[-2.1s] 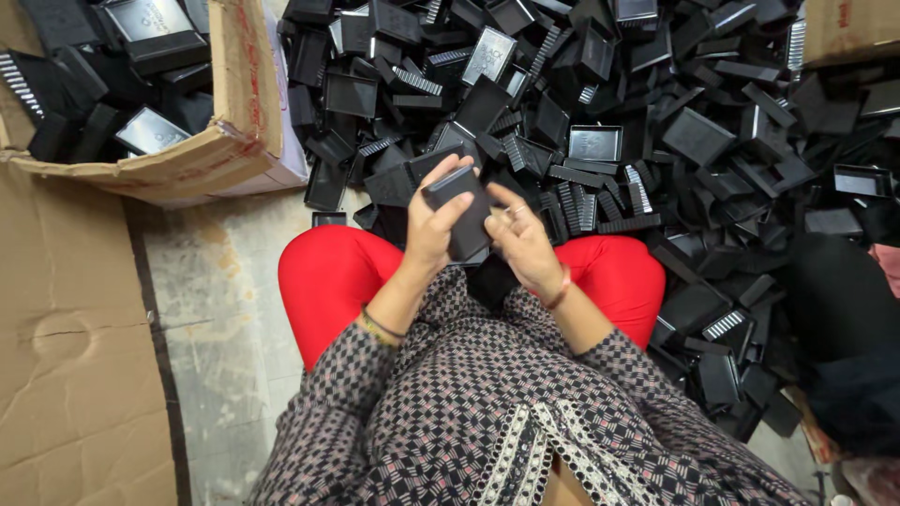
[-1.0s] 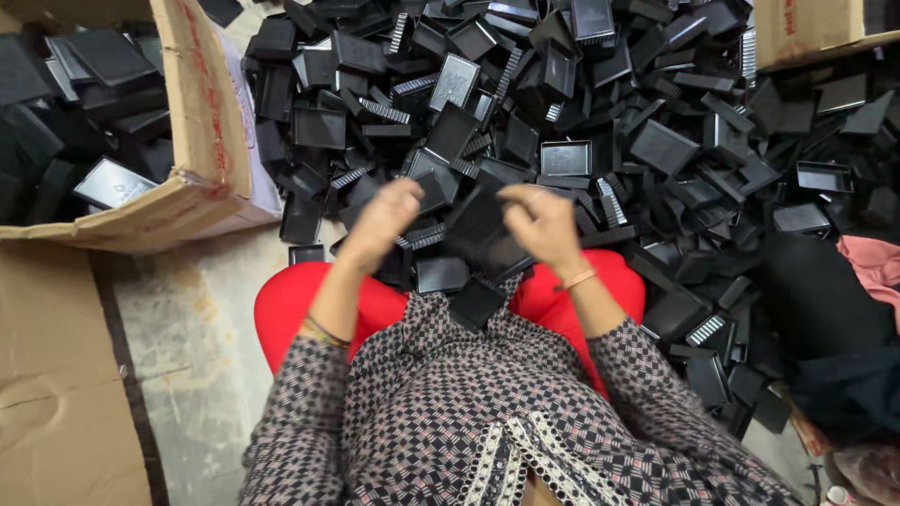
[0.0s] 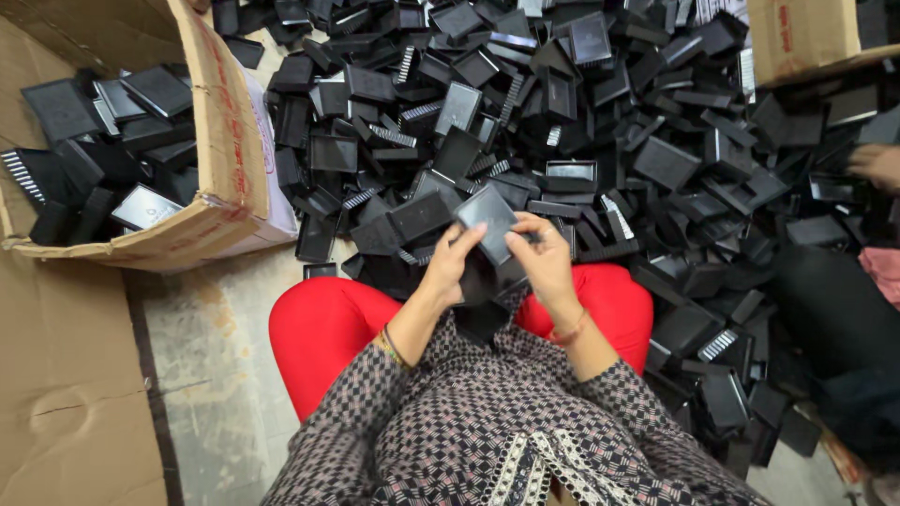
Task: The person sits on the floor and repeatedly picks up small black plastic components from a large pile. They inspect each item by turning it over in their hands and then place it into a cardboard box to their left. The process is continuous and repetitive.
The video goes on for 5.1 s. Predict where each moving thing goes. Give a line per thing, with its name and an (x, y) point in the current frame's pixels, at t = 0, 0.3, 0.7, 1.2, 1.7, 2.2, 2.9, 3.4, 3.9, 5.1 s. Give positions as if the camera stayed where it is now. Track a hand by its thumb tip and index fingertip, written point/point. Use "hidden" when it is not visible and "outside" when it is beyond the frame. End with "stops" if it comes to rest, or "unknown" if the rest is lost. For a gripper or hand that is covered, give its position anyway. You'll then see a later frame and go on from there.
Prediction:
black plastic case: (488, 222) (484, 229) (451, 251) (419, 268) (87, 95) (87, 95) (87, 95) hidden hidden hidden
black plastic case: hidden hidden hidden hidden (489, 181) (406, 283) (407, 275) (411, 277) (426, 254) (368, 219)
black plastic case half: hidden hidden hidden hidden hidden hidden (491, 109) (506, 214) (497, 195) hidden
left hand: (477, 233)/(483, 225) (454, 220)/(460, 210) (408, 217)/(445, 199) (428, 253)/(420, 222) (329, 159)/(266, 127) (396, 247)/(404, 225) (397, 241)/(409, 231) (381, 236)/(410, 233) (382, 217)/(421, 211) (372, 220)/(358, 190)
right hand: (509, 237)/(515, 227) (478, 256)/(496, 225) (455, 275)/(461, 232) (445, 273)/(441, 257) (504, 188)/(505, 173) (492, 152)/(500, 118) (497, 121)/(496, 105) (516, 258)/(518, 224) (482, 203)/(519, 178) (419, 265)/(417, 247)

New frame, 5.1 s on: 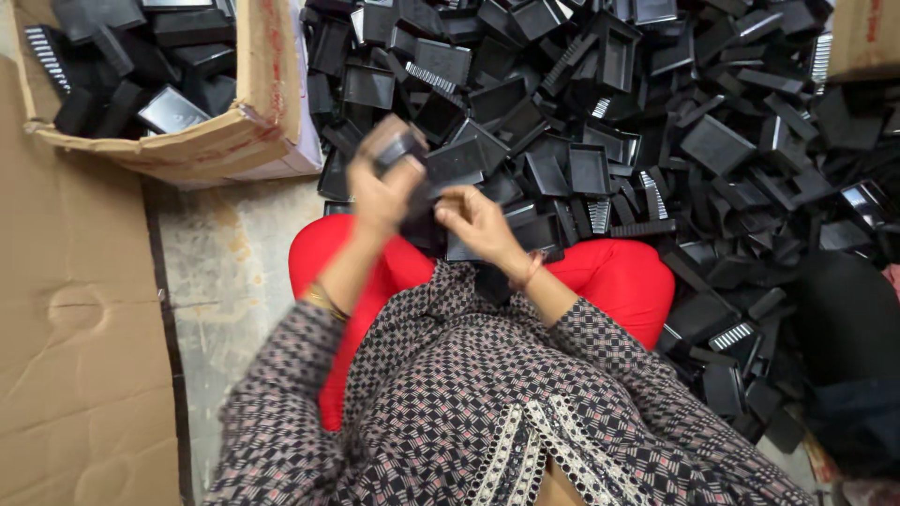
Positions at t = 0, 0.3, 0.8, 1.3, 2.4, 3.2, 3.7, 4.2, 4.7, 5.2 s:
black plastic case: (401, 157) (310, 112) (101, 9) stops
black plastic case: hidden (485, 137) (441, 212) (462, 245) (456, 235) (184, 83) stops
black plastic case: hidden hidden hidden hidden (458, 161) (452, 175) (417, 184) (452, 177) (459, 209) (228, 27)
left hand: (409, 157)/(398, 122) (279, 6)/outside (443, 201)/(413, 154) (472, 198)/(472, 195) (439, 183)/(427, 205) (442, 173)/(441, 186) (407, 172)/(404, 146) (410, 148)/(440, 149) (454, 179)/(425, 182) (329, 61)/(247, 26)
right hand: (447, 213)/(446, 195) (484, 151)/(489, 132) (465, 212)/(463, 211) (558, 167)/(550, 161) (460, 258)/(461, 236) (466, 203)/(477, 156) (498, 147)/(504, 119) (458, 198)/(463, 165) (460, 235)/(463, 220) (537, 179)/(554, 175)

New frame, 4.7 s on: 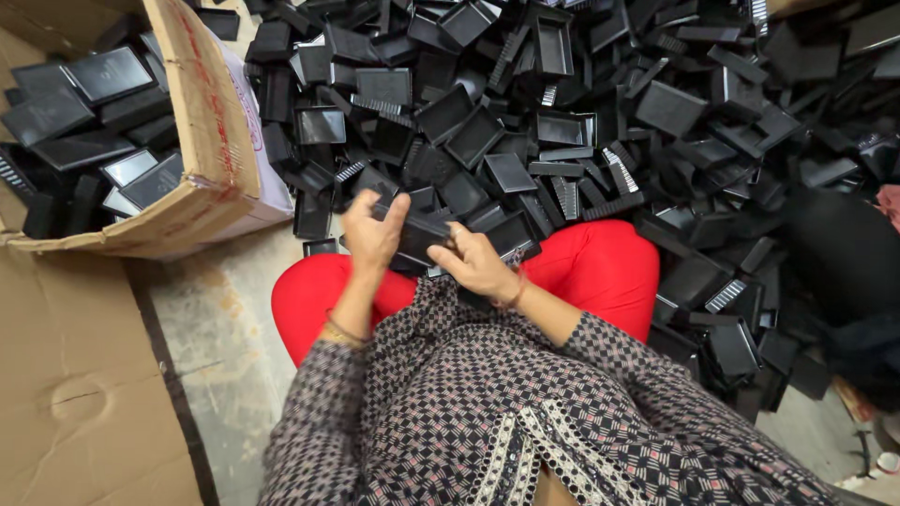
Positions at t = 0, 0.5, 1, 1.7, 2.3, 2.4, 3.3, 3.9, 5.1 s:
black plastic case: (415, 232) (144, 115) (144, 115) (144, 115) (144, 115) (144, 115) hidden hidden hidden
black plastic case: (509, 173) (505, 165) (514, 156) (456, 261) (429, 222) (424, 226) (123, 134) stops
black plastic case: hidden hidden hidden hidden hidden hidden (451, 185) (429, 218) (428, 224)
left hand: (414, 199)/(389, 207) (267, 114)/(182, 100) (456, 202)/(446, 191) (433, 203)/(458, 212) (380, 183)/(411, 174) (366, 184)/(407, 176) (343, 159)/(310, 152) (422, 187)/(415, 175) (377, 194)/(412, 184)
right hand: (434, 251)/(435, 235) (504, 177)/(521, 170) (547, 149)/(541, 147) (478, 194)/(477, 185) (429, 247)/(435, 204) (425, 264)/(427, 218) (447, 195)/(456, 196) (439, 211)/(444, 210) (431, 258)/(433, 219)

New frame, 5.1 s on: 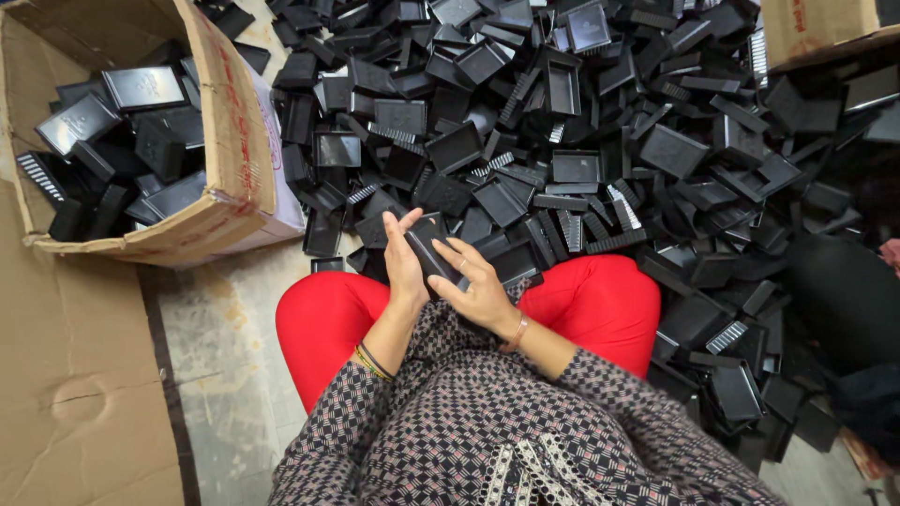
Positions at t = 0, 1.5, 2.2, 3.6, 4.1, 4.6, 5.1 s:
black plastic case: (433, 249) (207, 162) hidden hidden hidden hidden hidden
black plastic case: hidden hidden (427, 255) (397, 243) (404, 249) (465, 228) (452, 238)
black plastic case half: hidden hidden hidden (462, 149) (470, 152) (483, 217) hidden
left hand: (386, 218)/(420, 209) (258, 141)/(209, 150) (406, 216)/(417, 204) (359, 211)/(390, 205) (382, 201)/(413, 208) (448, 200)/(451, 184) (459, 226)/(437, 193)
right hand: (434, 283)/(438, 244) (494, 223)/(499, 211) (435, 241)/(437, 239) (460, 160)/(479, 130) (496, 169)/(495, 158) (477, 250)/(489, 219) (459, 273)/(462, 232)

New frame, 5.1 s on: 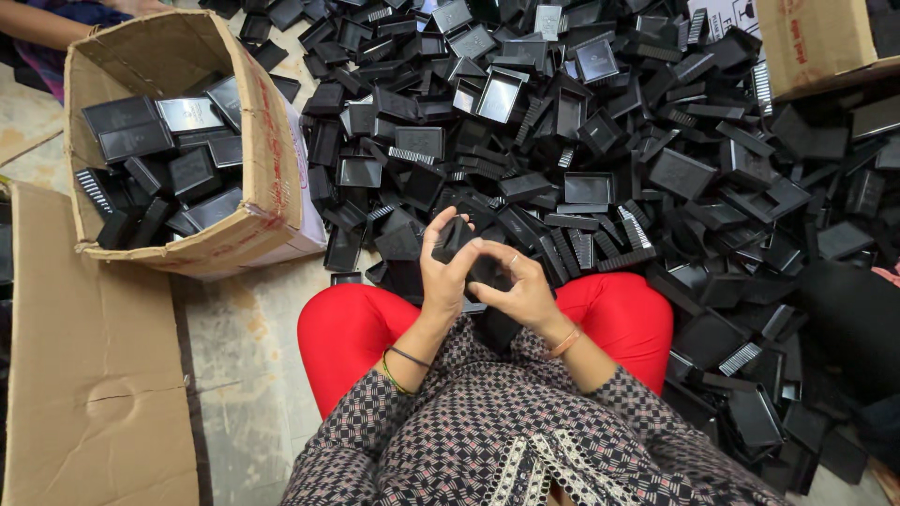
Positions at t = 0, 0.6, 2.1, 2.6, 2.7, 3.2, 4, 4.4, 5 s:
black plastic case: (467, 253) (452, 249) (129, 144) (129, 144) (129, 144) (129, 144) hidden hidden hidden
black plastic case: hidden hidden (441, 273) (478, 246) (475, 251) (448, 264) (176, 126) stops
black plastic case: hidden hidden hidden hidden hidden hidden (478, 157) (462, 228) (423, 210)
left hand: (474, 242)/(454, 211) (454, 251)/(432, 232) (450, 228)/(446, 218) (442, 209)/(465, 205) (439, 212)/(470, 207) (453, 255)/(442, 219) (416, 185)/(397, 167) (450, 200)/(474, 197) (408, 182)/(411, 175)
right hand: (474, 287)/(477, 248) (476, 260)/(469, 248) (498, 197)/(498, 180) (490, 265)/(494, 231) (482, 271)/(486, 237) (475, 274)/(466, 262) (472, 160)/(484, 155) (452, 183)/(448, 175) (472, 161)/(474, 154)

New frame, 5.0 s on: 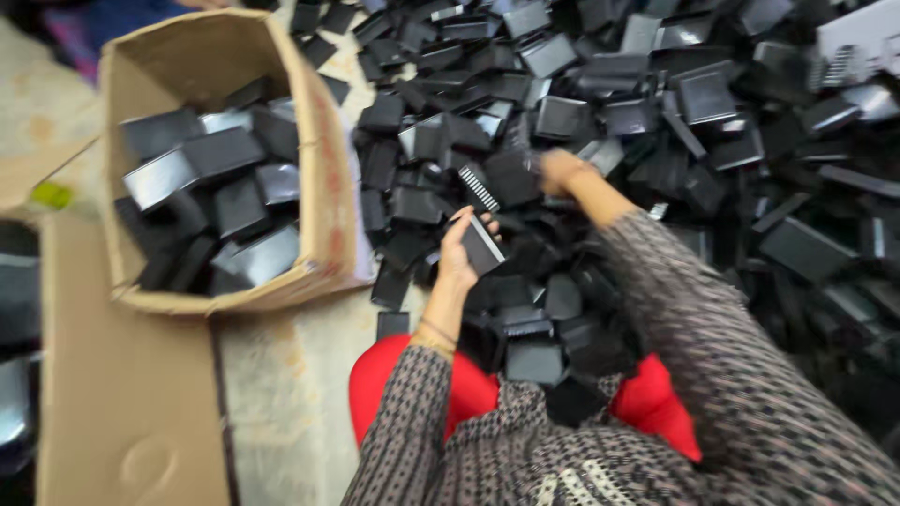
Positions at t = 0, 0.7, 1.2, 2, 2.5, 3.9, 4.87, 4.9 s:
black plastic case: (481, 246) (582, 292) (550, 328) (288, 226) hidden hidden hidden hidden
black plastic case: hidden hidden hidden hidden (623, 263) (603, 312) (539, 340) (537, 343)
left hand: (467, 213)/(470, 204) (577, 297)/(576, 293) (551, 311)/(536, 279) (314, 216)/(283, 181) (529, 280)/(522, 257) (584, 301)/(576, 306) (555, 335)/(533, 290) (550, 338)/(532, 292)
right hand: (538, 191)/(540, 181) (579, 328)/(606, 285) (545, 360)/(560, 321) (534, 338)/(538, 320) (638, 266)/(621, 246) (611, 303)/(609, 285) (559, 375)/(565, 330) (562, 376)/(565, 329)

